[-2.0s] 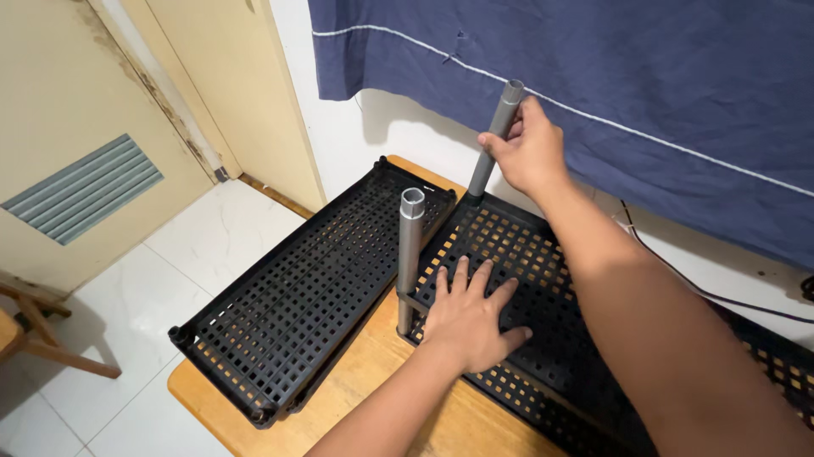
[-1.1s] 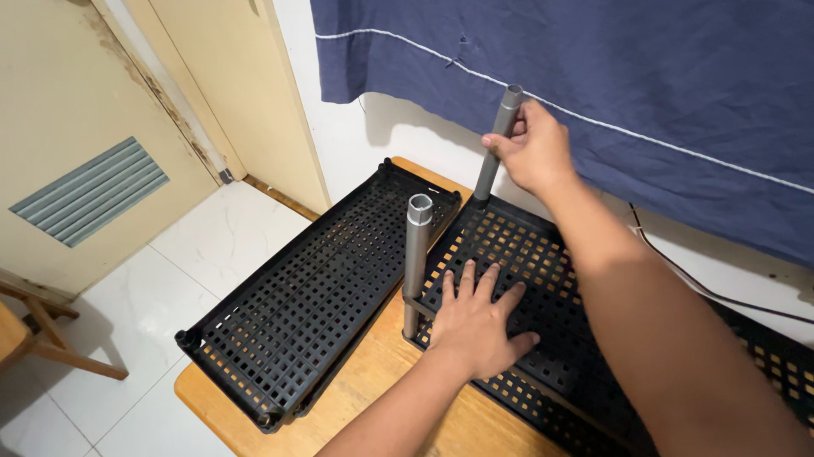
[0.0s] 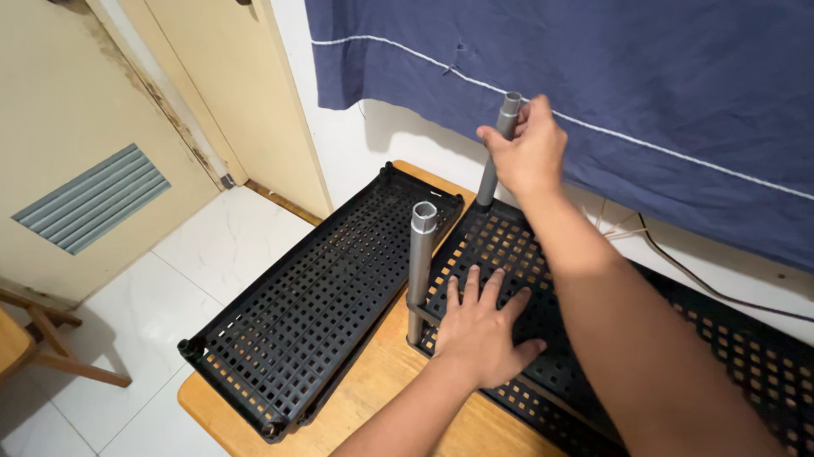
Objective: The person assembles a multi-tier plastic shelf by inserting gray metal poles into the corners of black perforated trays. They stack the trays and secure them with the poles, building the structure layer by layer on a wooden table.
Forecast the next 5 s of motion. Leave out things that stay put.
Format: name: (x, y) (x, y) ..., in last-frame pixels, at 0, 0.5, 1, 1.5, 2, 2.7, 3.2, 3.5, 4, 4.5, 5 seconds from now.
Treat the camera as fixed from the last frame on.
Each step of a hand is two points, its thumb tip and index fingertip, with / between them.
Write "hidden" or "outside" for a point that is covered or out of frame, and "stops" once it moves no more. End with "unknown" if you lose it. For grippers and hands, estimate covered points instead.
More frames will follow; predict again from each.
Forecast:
gray pole: (499, 150) (498, 154) (499, 148) (501, 153) (500, 155) (498, 154) (501, 158) (499, 155) (493, 154) (479, 157) (479, 157)
left hand: (541, 350)/(524, 287) (539, 349)/(522, 289) (542, 349)/(525, 286) (542, 350)/(524, 289) (542, 352)/(524, 291) (542, 352)/(524, 290) (543, 355)/(525, 295) (543, 356)/(526, 291) (512, 308)/(497, 268) (402, 258)/(401, 219) (279, 237)/(298, 197)
right hand: (481, 129)/(518, 120) (497, 138)/(496, 115) (484, 124)/(516, 122) (494, 140)/(502, 121) (486, 138)/(511, 122) (482, 131)/(517, 126) (491, 144)/(504, 125) (483, 137)/(516, 126) (486, 158)/(512, 136) (543, 197)/(540, 176) (536, 237)/(528, 212)

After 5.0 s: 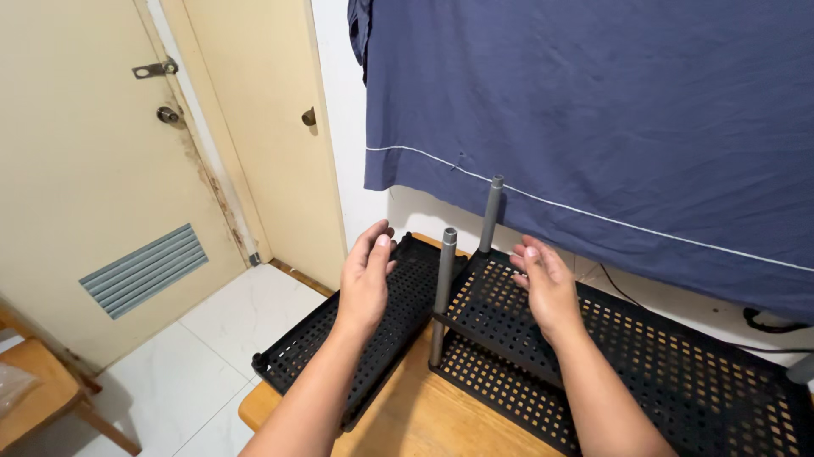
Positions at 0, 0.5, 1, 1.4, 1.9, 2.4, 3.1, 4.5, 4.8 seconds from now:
black perforated plastic tray: (362, 324) (362, 324) (362, 324) (371, 319) (370, 314) (266, 311) (285, 243) (725, 264) (706, 263)
left hand: (383, 239)/(387, 222) (311, 263)/(316, 250) (252, 332)/(253, 328) (300, 386)/(316, 394) (304, 384)/(313, 386) (127, 417)/(135, 416) (29, 330)/(55, 343) (466, 206)/(479, 196) (458, 188)/(473, 198)
right hand: (530, 249)/(525, 239) (464, 252)/(457, 243) (394, 279)/(388, 274) (403, 320)/(398, 317) (411, 332)/(403, 330) (375, 286)/(369, 282) (499, 169)/(482, 172) outside outside

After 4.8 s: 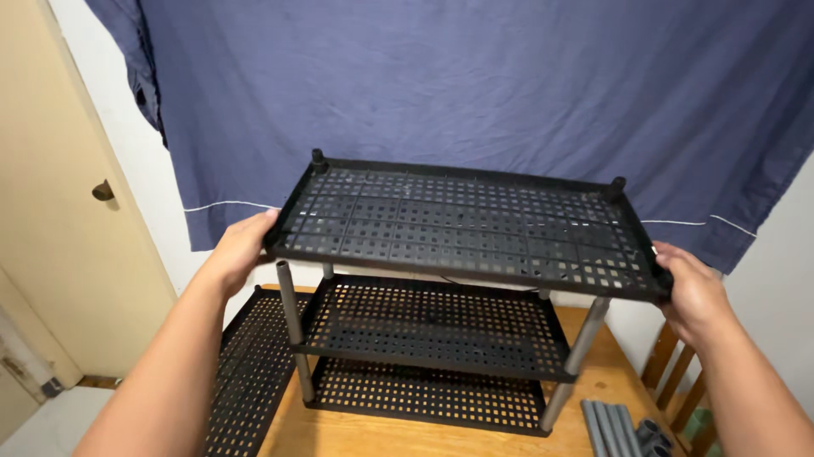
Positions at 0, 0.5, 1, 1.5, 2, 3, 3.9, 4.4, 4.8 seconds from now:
black perforated plastic tray: (463, 226) (449, 233) (445, 240) (442, 242) (441, 240) (440, 241) (479, 233) (476, 239) (472, 237)
left hand: (271, 211)/(290, 218) (279, 213)/(292, 230) (281, 220)/(296, 234) (279, 221)/(293, 236) (278, 218)/(297, 236) (278, 230)/(291, 239) (623, 285)/(614, 260) (606, 291)/(598, 276) (605, 293)/(595, 276)
right hand: (662, 256)/(645, 246) (628, 246)/(611, 246) (616, 252)/(601, 251) (613, 255)/(596, 252) (609, 253)/(592, 254) (617, 263)/(589, 273) (614, 256)/(584, 269) (600, 262)/(580, 277) (606, 260)/(578, 269)

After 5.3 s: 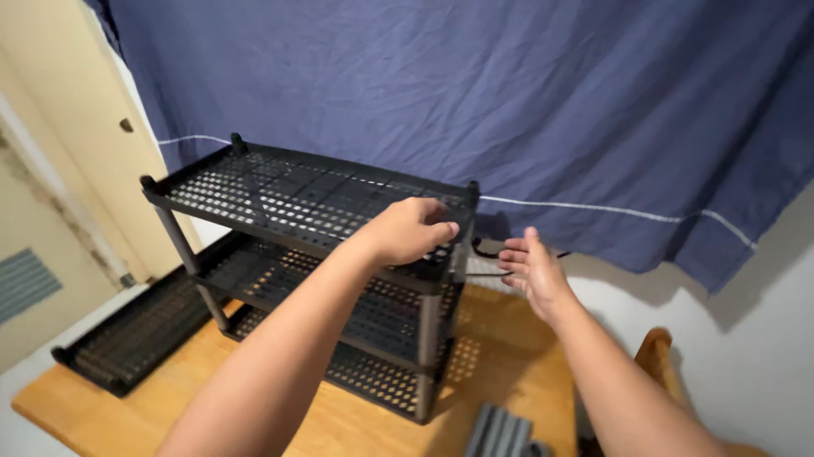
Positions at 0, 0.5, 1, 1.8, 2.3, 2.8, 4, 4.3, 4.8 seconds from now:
black perforated plastic tray: (318, 203) (335, 205) (335, 204) (336, 208) (338, 208) (338, 208) (338, 208) (322, 208) (291, 190)
left hand: (453, 229)/(443, 213) (482, 253)/(469, 208) (458, 245)/(467, 207) (461, 247)/(469, 214) (420, 211)/(389, 189) (129, 275)/(124, 261) (156, 202)/(154, 173) (175, 216)/(179, 185) (176, 214)/(189, 189)
right hand: (533, 231)/(508, 243) (476, 216)/(473, 195) (462, 213)/(461, 208) (461, 181)/(447, 194) (491, 151)/(487, 160) (337, 120)/(337, 126) (173, 159)/(185, 159) (168, 185)/(181, 182) (173, 178)/(186, 180)

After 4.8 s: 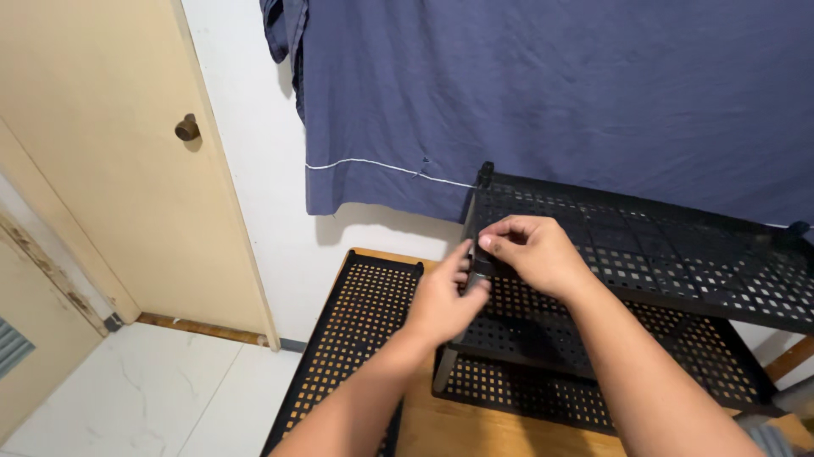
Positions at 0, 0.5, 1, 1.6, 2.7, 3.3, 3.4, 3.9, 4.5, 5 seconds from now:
black perforated plastic tray: (649, 251) (625, 250) (621, 251) (618, 256) (654, 255) (675, 262) (684, 265) (649, 258) (656, 264) (658, 267)
left hand: (481, 285)/(467, 244) (448, 212)/(446, 199) (491, 213)/(496, 185) (495, 207)/(500, 194) (500, 199)/(483, 185) (491, 195)/(474, 175) (495, 191)/(478, 170) (481, 174)/(469, 168) (481, 176)/(468, 171) (482, 178)/(466, 177)
right hand: (485, 238)/(484, 237) (509, 169)/(514, 169) (504, 180)/(506, 172) (505, 184)/(504, 176) (578, 185)/(578, 181) outside outside (786, 222)/(789, 224) (772, 233)/(783, 236) (779, 236)/(787, 237)

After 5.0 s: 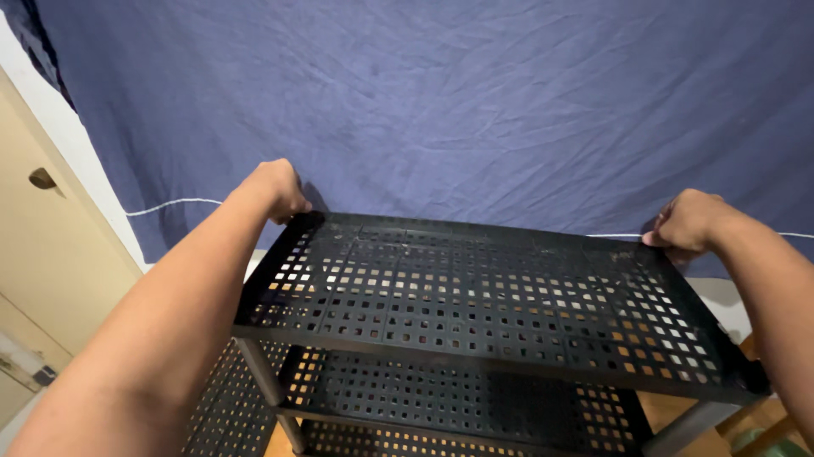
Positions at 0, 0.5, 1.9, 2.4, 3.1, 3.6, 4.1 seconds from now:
black perforated plastic tray: (481, 292) (476, 287) (464, 305) (465, 302) (468, 320) (469, 337) (471, 340)
left hand: (306, 208)/(292, 209) (307, 206)/(296, 198) (236, 271)/(270, 284) (239, 275)/(266, 293) (244, 305)/(262, 297) (243, 320)/(248, 306) (242, 326)/(246, 309)
right hand: (644, 238)/(656, 237) (637, 241)/(650, 234) (753, 334)/(707, 355) (748, 338)/(711, 357) (750, 358)/(720, 351) (757, 370)/(727, 358) (755, 377)/(726, 363)

